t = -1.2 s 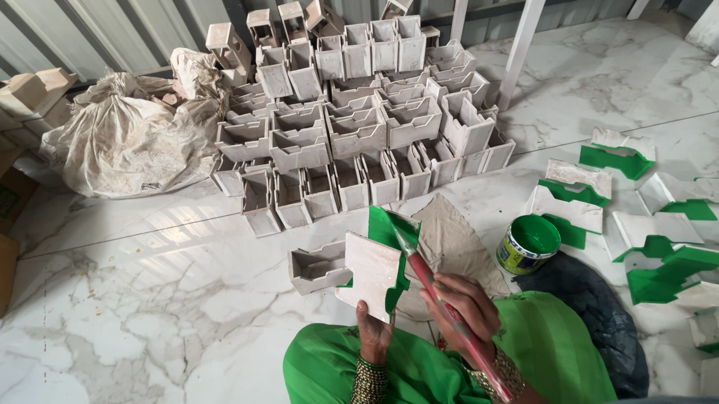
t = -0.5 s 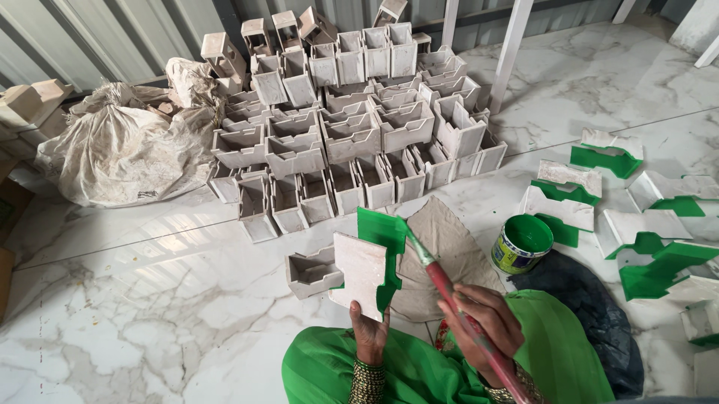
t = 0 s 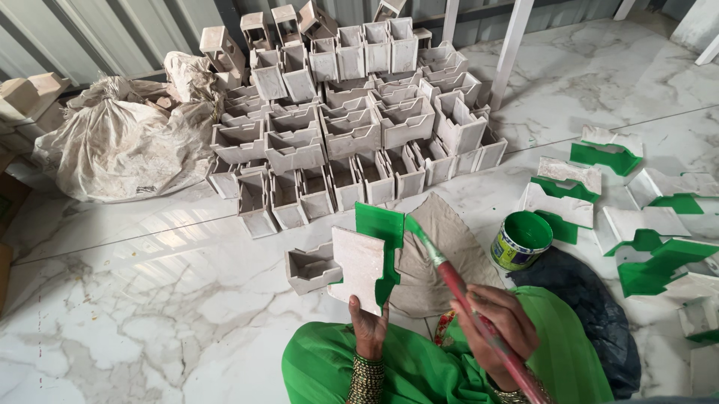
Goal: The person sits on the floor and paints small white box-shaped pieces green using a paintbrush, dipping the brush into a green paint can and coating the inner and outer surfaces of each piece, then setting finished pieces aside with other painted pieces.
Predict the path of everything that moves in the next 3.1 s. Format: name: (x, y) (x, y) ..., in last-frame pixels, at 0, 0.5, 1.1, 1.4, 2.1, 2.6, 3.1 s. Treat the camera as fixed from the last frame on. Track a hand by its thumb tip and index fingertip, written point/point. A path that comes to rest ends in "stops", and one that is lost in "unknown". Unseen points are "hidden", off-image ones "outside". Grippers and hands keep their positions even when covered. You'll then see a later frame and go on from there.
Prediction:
white box piece partly painted green: (366, 258) (365, 258) (365, 258) (371, 255) (376, 246) stops
red-handled paintbrush: (475, 314) (468, 318) (468, 317) (499, 308) (465, 294) (439, 274) (429, 267)
left hand: (348, 291)/(357, 271) (348, 291)/(356, 270) (347, 291)/(355, 271) (343, 285)/(354, 267) (340, 259)/(358, 262) stops
right hand: (452, 305)/(473, 298) (445, 307)/(464, 302) (438, 302)/(457, 295) (467, 292)/(483, 286) (461, 297)/(447, 288) (423, 271)/(418, 262) (411, 266)/(407, 254)

